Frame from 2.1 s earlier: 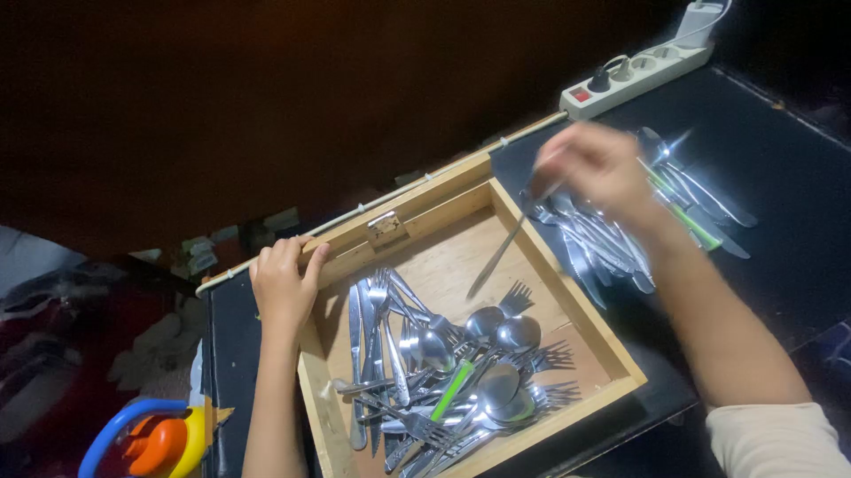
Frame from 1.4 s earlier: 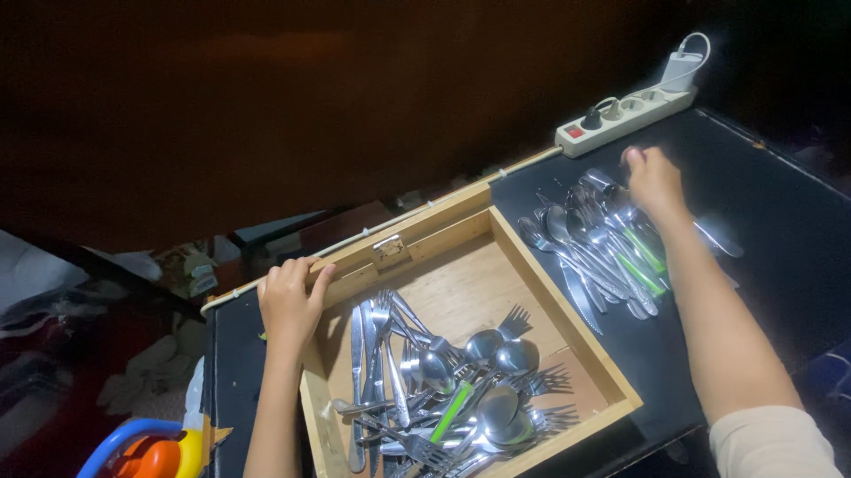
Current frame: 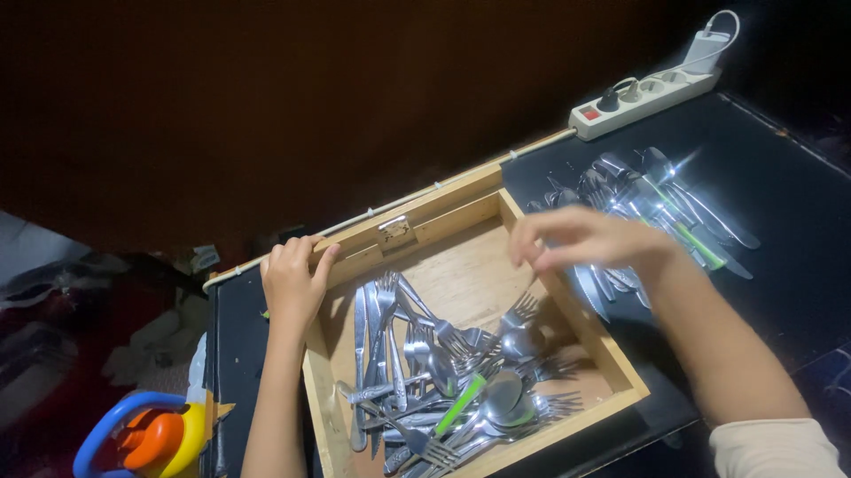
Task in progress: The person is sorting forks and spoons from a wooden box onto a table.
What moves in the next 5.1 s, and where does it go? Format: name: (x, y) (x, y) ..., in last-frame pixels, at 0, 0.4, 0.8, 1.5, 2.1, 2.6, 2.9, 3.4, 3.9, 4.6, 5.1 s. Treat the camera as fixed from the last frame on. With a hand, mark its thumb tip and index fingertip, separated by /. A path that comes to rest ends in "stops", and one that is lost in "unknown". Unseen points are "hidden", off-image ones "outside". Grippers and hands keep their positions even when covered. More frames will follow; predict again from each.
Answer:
steel spoon: (525, 289) (676, 182) (658, 178) hidden hidden hidden hidden hidden hidden hidden hidden
steel fork: hidden hidden hidden hidden (469, 312) (522, 265) (648, 142) (721, 191) (689, 197) (684, 193) hidden
right hand: (532, 260)/(538, 266) (697, 107)/(699, 121) (632, 168)/(663, 136) (483, 355)/(489, 329) (497, 304)/(502, 299) (549, 241)/(553, 244) (725, 110)/(724, 122) (693, 151)/(718, 138) (681, 178)/(701, 167) (515, 204)/(521, 204) (470, 337)/(478, 335)

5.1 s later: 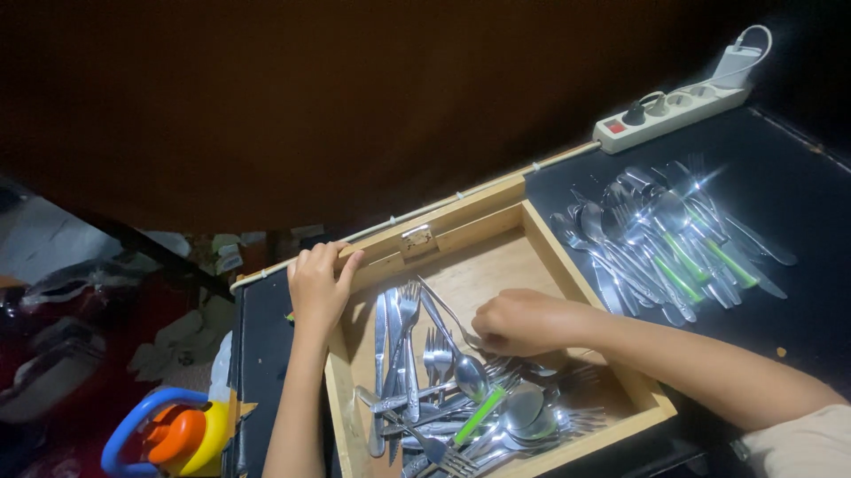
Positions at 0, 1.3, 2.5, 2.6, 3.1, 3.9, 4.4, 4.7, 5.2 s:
steel fork: (456, 320) (704, 196) hidden hidden hidden hidden hidden hidden hidden
steel fork: (515, 350) (515, 350) (506, 352) (508, 349) (513, 326) (605, 240) hidden hidden hidden
right hand: (488, 344)/(496, 342) (682, 176)/(695, 158) (537, 319)/(545, 292) (538, 315)/(542, 289) (543, 275)/(548, 272) (580, 189)/(580, 202) (509, 305)/(516, 283) (531, 326)/(532, 301) (541, 301)/(536, 297)

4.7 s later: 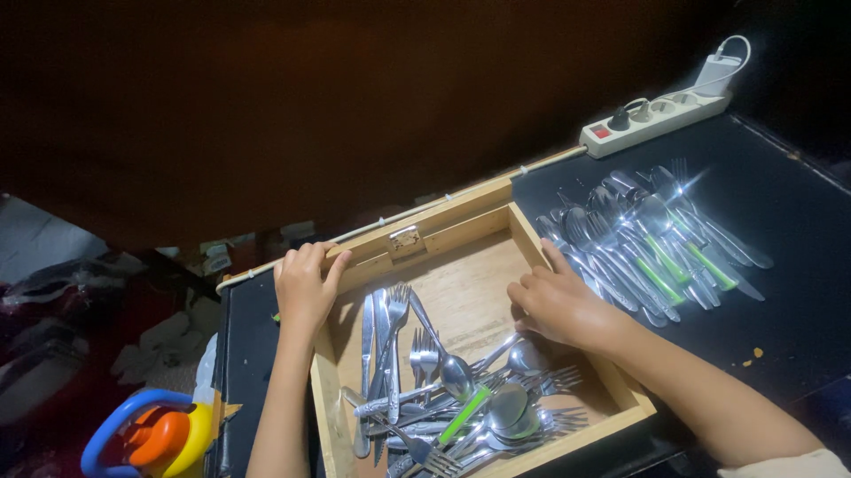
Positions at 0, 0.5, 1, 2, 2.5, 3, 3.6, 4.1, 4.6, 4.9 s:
steel fork: (503, 348) (500, 332) (566, 250) hidden hidden hidden hidden hidden hidden hidden
round steel spoon: (503, 373) (503, 373) (503, 373) (503, 373) (501, 373) (496, 370) (586, 243) (637, 216) hidden hidden
round steel spoon: (484, 425) (484, 425) (484, 425) (484, 425) (484, 425) (484, 425) (484, 425) (484, 425) (514, 364) (530, 330)
right hand: (523, 327)/(525, 302) (534, 302)/(528, 298) (582, 189)/(580, 202) (533, 235)/(526, 225) (504, 399)/(489, 363) (514, 313)/(512, 314) (623, 156)/(615, 161) (607, 170)/(612, 188) (521, 311)/(524, 287) (547, 326)/(537, 305)

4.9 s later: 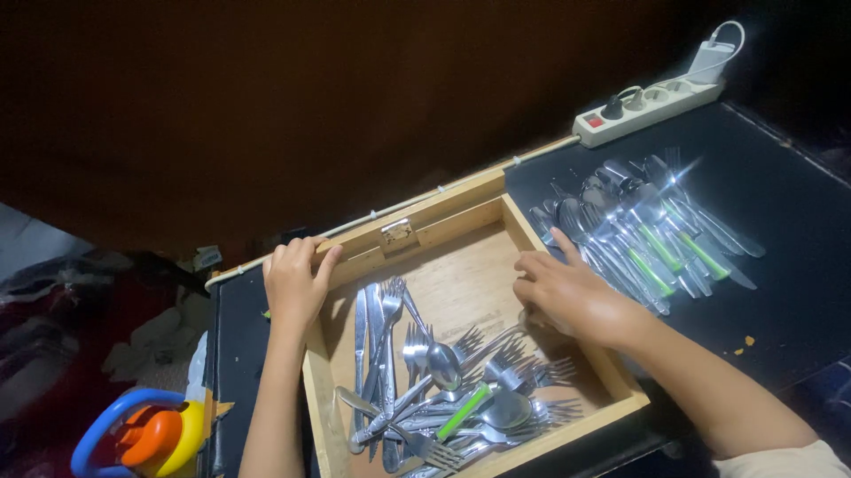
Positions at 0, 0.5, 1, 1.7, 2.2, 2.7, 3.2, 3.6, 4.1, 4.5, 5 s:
round steel spoon: (525, 325) (618, 211) (692, 170) (691, 207) stops
steel table knife: (374, 356) (374, 356) (374, 356) (374, 356) (374, 356) (374, 356) (397, 356) (409, 349) (429, 322) (598, 194) (574, 279)
steel table knife: (359, 369) (359, 369) (359, 369) (359, 369) (359, 369) (364, 367) (385, 367) (396, 356) (406, 339) stops
right hand: (542, 321)/(532, 300) (639, 209)/(635, 203) (667, 153)/(688, 147) (609, 159)/(605, 172) (369, 318)/(370, 320) (409, 320)/(357, 327) (419, 331)/(402, 317) (428, 325)/(422, 314) (431, 287)/(443, 296) (606, 226)/(607, 210) (588, 311)/(576, 282)

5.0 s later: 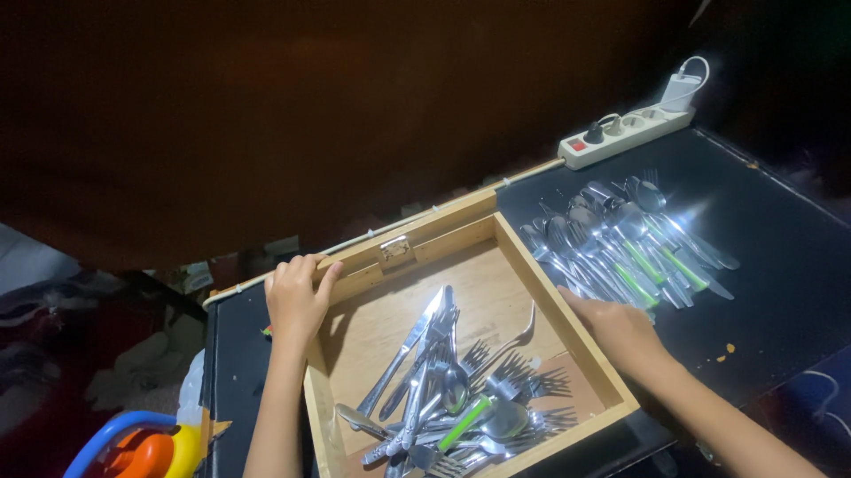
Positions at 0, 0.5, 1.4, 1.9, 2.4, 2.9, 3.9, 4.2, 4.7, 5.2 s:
steel table knife: (403, 351) (403, 351) (403, 351) (404, 354) (413, 334) (623, 226) (566, 281) (570, 294) (568, 277) hidden
right hand: (575, 323)/(564, 295) (585, 302)/(570, 269) (527, 250)/(527, 250) (420, 348)/(408, 334) (420, 328)/(419, 321) (628, 257)/(625, 258) (580, 326)/(575, 303) (580, 326)/(582, 326) (572, 288)/(568, 271) (571, 267)/(566, 256)

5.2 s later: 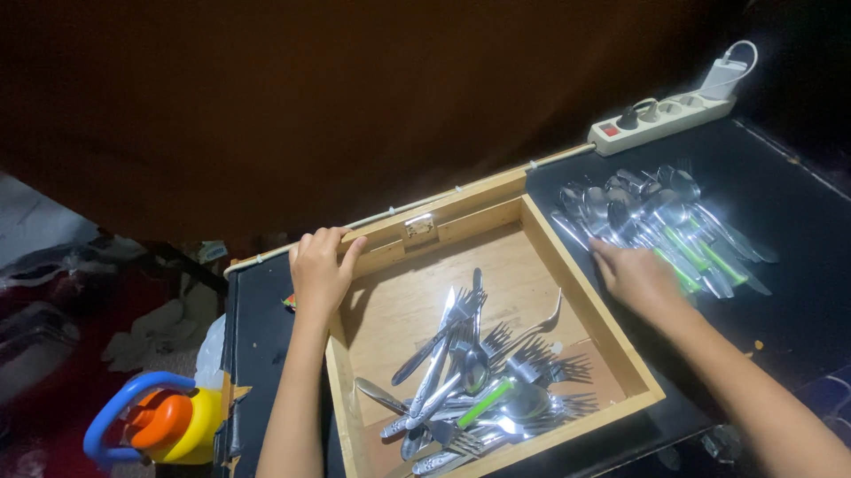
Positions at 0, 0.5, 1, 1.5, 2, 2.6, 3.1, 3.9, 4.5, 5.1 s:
steel fork: (433, 341) (436, 344) (442, 318) (561, 212) (685, 173) hidden hidden hidden hidden hidden
steel fork with patterned handle: (437, 357) (437, 357) (437, 357) (437, 357) (437, 357) (437, 357) (442, 339) (445, 302) (603, 207) (678, 141)
right hand: (595, 257)/(590, 245) (468, 310)/(458, 300) (477, 297)/(476, 289) (591, 185)/(600, 187) (659, 168)/(686, 123) (595, 179)/(603, 146) (497, 340)/(471, 326) (487, 306)/(480, 304) (611, 169)/(588, 186) (665, 164)/(660, 169)

